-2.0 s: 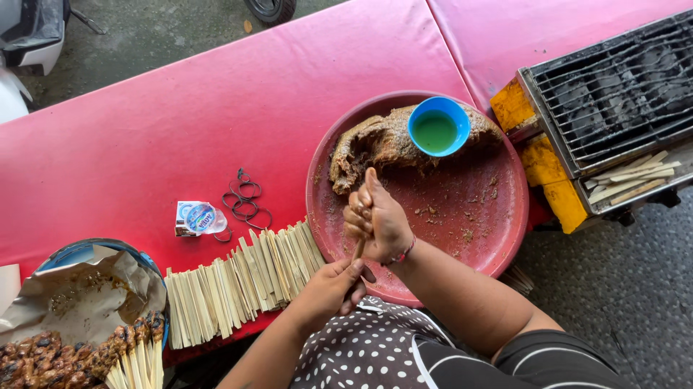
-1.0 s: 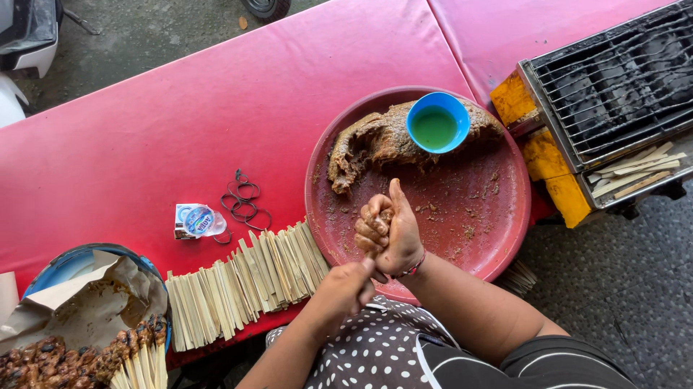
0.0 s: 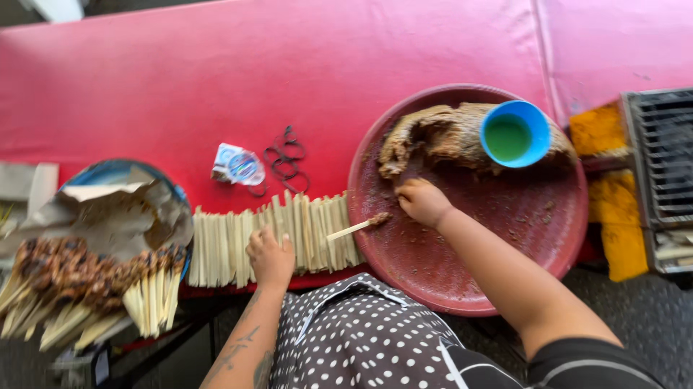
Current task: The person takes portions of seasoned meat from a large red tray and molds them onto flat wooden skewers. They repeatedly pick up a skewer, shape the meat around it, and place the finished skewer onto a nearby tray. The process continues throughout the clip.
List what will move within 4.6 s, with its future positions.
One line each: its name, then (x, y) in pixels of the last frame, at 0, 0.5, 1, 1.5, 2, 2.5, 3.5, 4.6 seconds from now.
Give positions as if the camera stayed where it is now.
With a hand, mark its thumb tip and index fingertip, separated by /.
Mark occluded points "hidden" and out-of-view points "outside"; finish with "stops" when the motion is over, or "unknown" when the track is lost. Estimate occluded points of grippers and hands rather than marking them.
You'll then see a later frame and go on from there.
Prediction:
flat wooden skewer with molded meat: hidden hidden (270, 235) (331, 242) (407, 246) (418, 250) (369, 211) (359, 220)
left hand: (285, 237)/(270, 230) (283, 257)/(261, 248) (281, 251)/(264, 241) (338, 238)/(341, 230) (402, 263)/(399, 283) (408, 262)/(411, 290) (363, 233)/(360, 225) (254, 259)/(254, 257)
right hand: (397, 199)/(395, 192) (425, 164)/(421, 184) (430, 210)/(425, 214) (416, 186)/(404, 207) (442, 174)/(428, 214) (459, 184)/(446, 230) (432, 178)/(450, 160) (409, 192)/(409, 193)

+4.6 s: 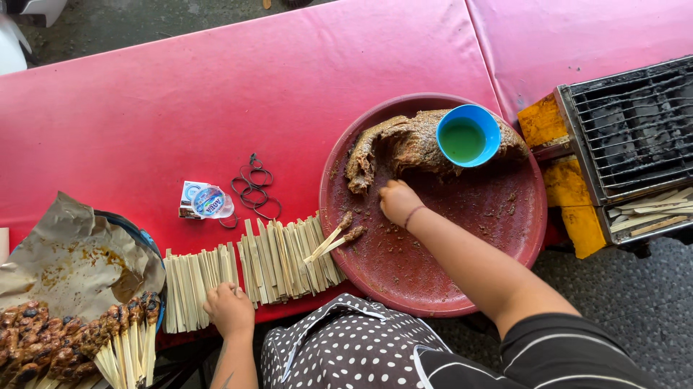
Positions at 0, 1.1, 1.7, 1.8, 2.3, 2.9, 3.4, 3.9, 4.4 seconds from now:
flat wooden skewer with molded meat: hidden (355, 292) outside outside outside outside (351, 263) (336, 220) (333, 228)
left hand: (236, 291)/(237, 288) (340, 311)/(361, 297) outside outside outside outside (335, 281)/(346, 284) (337, 232)/(319, 228) (190, 318)/(174, 339)
right hand: (383, 200)/(383, 200) (355, 199)/(346, 222) (169, 388)/outside outside outside outside (412, 236)/(375, 248) (427, 215)/(414, 222) (409, 216)/(398, 221)

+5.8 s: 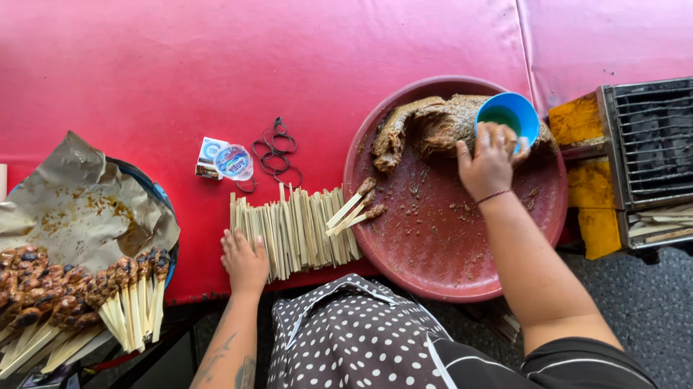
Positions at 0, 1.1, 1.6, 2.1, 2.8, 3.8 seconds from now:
flat wooden skewer with molded meat: hidden (271, 256) (253, 301) (271, 369) outside (361, 196)
left hand: (259, 237)/(237, 231) (275, 253)/(274, 236) (245, 295)/(271, 281) (263, 373)/outside outside (351, 215)/(343, 206)
right hand: (456, 144)/(479, 121) (428, 138)/(423, 145) (437, 146)/(430, 155) (287, 288)/(285, 332) (279, 387)/outside (493, 211)/(455, 213)

